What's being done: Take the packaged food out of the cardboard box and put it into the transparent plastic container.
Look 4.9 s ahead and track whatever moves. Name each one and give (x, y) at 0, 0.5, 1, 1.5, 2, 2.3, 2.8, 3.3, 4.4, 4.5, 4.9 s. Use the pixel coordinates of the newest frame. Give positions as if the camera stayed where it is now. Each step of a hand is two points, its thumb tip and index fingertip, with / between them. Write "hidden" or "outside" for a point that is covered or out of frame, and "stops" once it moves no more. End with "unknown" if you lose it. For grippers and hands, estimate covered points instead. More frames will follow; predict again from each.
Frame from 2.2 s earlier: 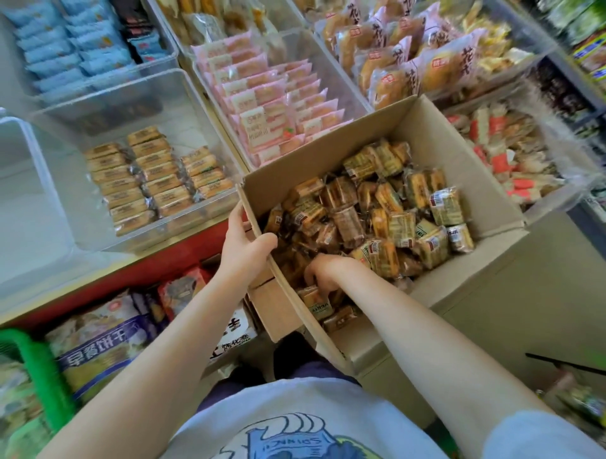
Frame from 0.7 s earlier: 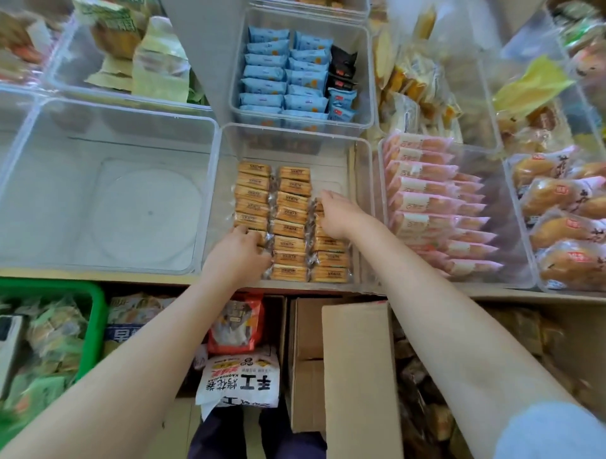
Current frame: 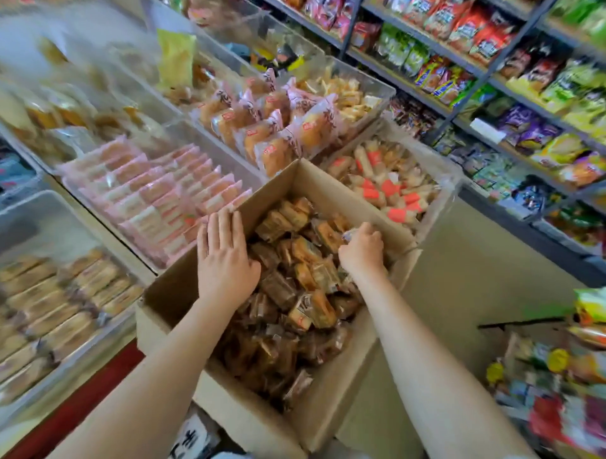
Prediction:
wrapped golden cake packet: (350, 237) (304, 243) (164, 250) (34, 242) (66, 262) (73, 253) stops
wrapped golden cake packet: hidden hidden hidden hidden hidden hidden hidden (300, 251) (28, 234) (27, 239) (43, 245)
left hand: (251, 259)/(230, 215) (258, 252)/(253, 231) (142, 232)/(134, 232) (41, 342)/(51, 358) (41, 336)/(54, 361) (43, 335)/(55, 359) (238, 247)/(213, 213) (239, 248)/(212, 211) outside/(15, 363) outside/(14, 370) (2, 367)/(18, 379)
right hand: (347, 247)/(362, 231) (303, 234)/(304, 235) (161, 214)/(144, 244) (41, 250)/(30, 238) (79, 260)/(59, 246) (67, 282)/(71, 286) (302, 242)/(310, 221) (291, 257)/(305, 240) (39, 234)/(28, 229) (36, 225)/(28, 230) (48, 244)/(34, 235)

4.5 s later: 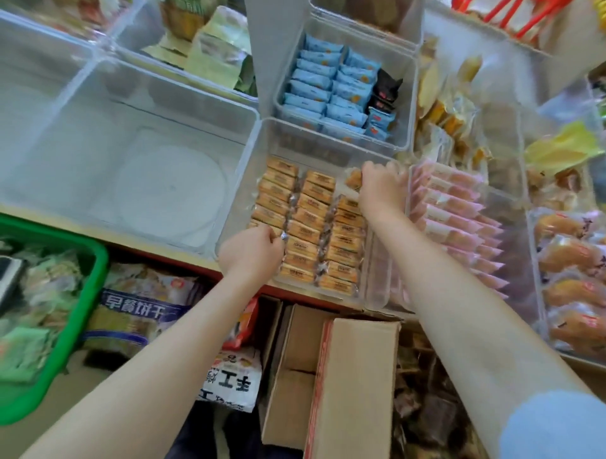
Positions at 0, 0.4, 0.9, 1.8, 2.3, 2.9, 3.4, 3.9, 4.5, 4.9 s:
wrapped golden cake packet: (355, 178) (348, 184) (345, 185) (355, 193) stops
wrapped golden cake packet: hidden hidden hidden hidden (482, 411) (427, 318) (261, 244) (269, 262) (258, 256) (258, 256)
left hand: (272, 232)/(271, 242) (274, 237)/(268, 251) (273, 236)/(267, 251) (483, 340)/(484, 310) (457, 383)/(504, 332) (448, 350)/(442, 305) (214, 275)/(226, 252) (261, 294)/(268, 257) (445, 389)/(468, 340) (480, 452)/(515, 402)
right hand: (378, 181)/(367, 176) (356, 190)/(357, 178) (356, 185)/(354, 182) (496, 384)/(490, 368) (490, 421)/(517, 442) (481, 357)/(479, 321) (270, 255)/(269, 235) (281, 271)/(271, 258) outside outside/(503, 445)

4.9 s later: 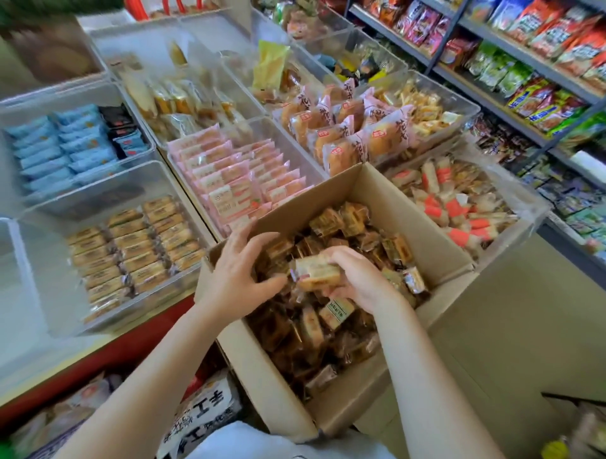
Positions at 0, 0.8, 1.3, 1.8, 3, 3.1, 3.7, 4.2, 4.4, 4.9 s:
wrapped golden cake packet: (316, 273) (111, 250) (97, 302) stops
wrapped golden cake packet: hidden hidden hidden hidden (148, 265) (132, 255) (96, 296) (96, 284) stops
left hand: (283, 275)/(279, 233) (57, 304)/(55, 303) (83, 348)/(54, 316) (203, 266)/(179, 244) (111, 268)/(107, 246) (91, 292)/(79, 277) (106, 331)/(97, 306) (214, 255)/(194, 236) (229, 272)/(218, 245) (230, 266)/(218, 246)
right hand: (327, 256)/(317, 258) (111, 255)/(108, 238) (99, 298)/(89, 290) (253, 234)/(246, 231) (151, 258)/(151, 253) (134, 263)/(135, 243) (95, 286)/(84, 278) (262, 232)/(252, 227) (275, 270)/(281, 259) (265, 247)/(271, 248)

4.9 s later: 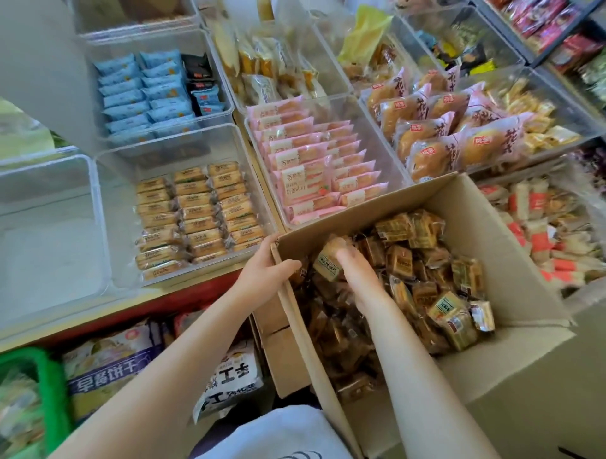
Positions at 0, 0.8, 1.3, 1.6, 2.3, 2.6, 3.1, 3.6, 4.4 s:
wrapped golden cake packet: (330, 259) (160, 210) (150, 230) stops
wrapped golden cake packet: hidden hidden hidden hidden (334, 251) (331, 249) (185, 222) (145, 196) (147, 218)
left hand: (296, 258)/(285, 232) (173, 259)/(156, 239) (174, 259)/(157, 239) (203, 247)/(188, 234) (288, 252)/(297, 226) (295, 256)/(294, 226) (175, 236)/(169, 212) (118, 275)/(94, 250) (243, 237)/(231, 206)
right hand: (333, 244)/(334, 244) (160, 207)/(155, 196) (159, 230)/(148, 214) (239, 202)/(230, 195) (324, 254)/(353, 240) (318, 253)/(347, 236) (165, 239)/(188, 192) (150, 203)/(143, 183) (325, 241)/(327, 225)

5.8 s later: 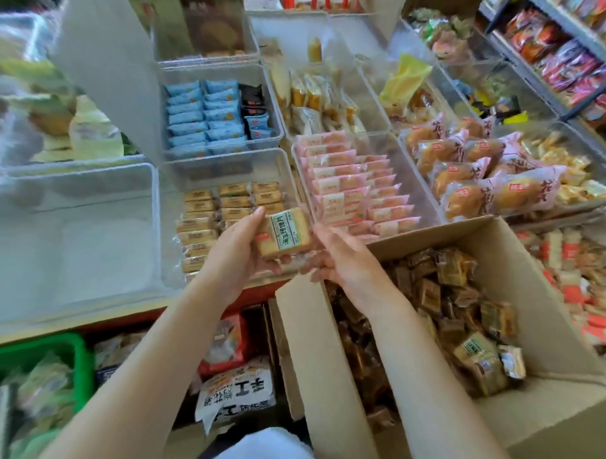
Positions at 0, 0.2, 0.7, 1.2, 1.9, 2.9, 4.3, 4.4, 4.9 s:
wrapped golden cake packet: (283, 233) (245, 230) (192, 197) (194, 213) stops
wrapped golden cake packet: hidden hidden hidden hidden (404, 358) (255, 248) (192, 202) stops
left hand: (260, 212)/(283, 221) (206, 222)/(222, 226) (169, 256)/(149, 224) (174, 259)/(153, 225) (376, 279)/(378, 230) (238, 235)/(260, 242) (172, 243)/(156, 216) (177, 244)/(159, 219) (348, 276)/(345, 236)
right hand: (312, 223)/(296, 233) (238, 235)/(245, 222) (197, 200)/(187, 184) (210, 225)/(199, 213) (406, 339)/(434, 314) (282, 222)/(270, 217) (208, 218)/(202, 206) (237, 228)/(228, 222) (396, 325)/(423, 328)

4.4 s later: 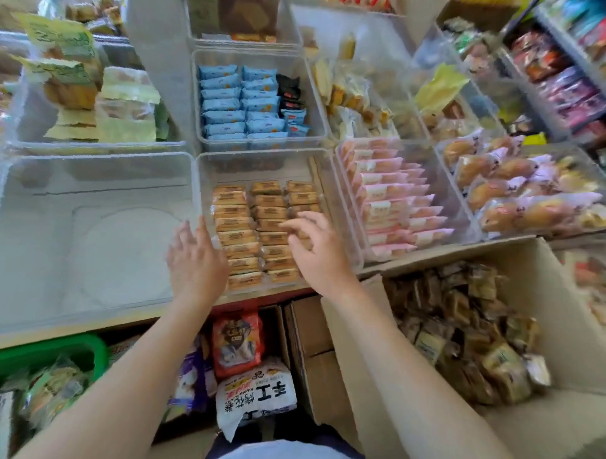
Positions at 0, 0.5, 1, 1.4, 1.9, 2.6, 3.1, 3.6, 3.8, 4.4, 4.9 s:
wrapped golden cake packet: hidden (428, 351) (450, 289) (318, 194) (222, 187) (232, 181) stops
wrapped golden cake packet: hidden hidden hidden hidden hidden hidden hidden (483, 341) (472, 318) (317, 197) (277, 181)
left hand: (219, 246)/(199, 217) (402, 289)/(399, 248) (401, 273)/(394, 249) (233, 244)/(206, 217) (240, 248)/(205, 214) (341, 243)/(326, 217) (434, 292)/(440, 242) (436, 290)/(442, 242) (466, 278)/(456, 251) (269, 207)/(273, 199) (241, 185)/(229, 170)
right hand: (298, 235)/(285, 227) (432, 336)/(453, 338) (467, 284)/(446, 285) (329, 201)/(327, 187) (233, 188)/(228, 176) (402, 248)/(389, 242) (500, 354)/(498, 339) (488, 353)/(482, 331) (479, 317)/(477, 313) (322, 199)/(327, 196) (280, 187)/(286, 177)

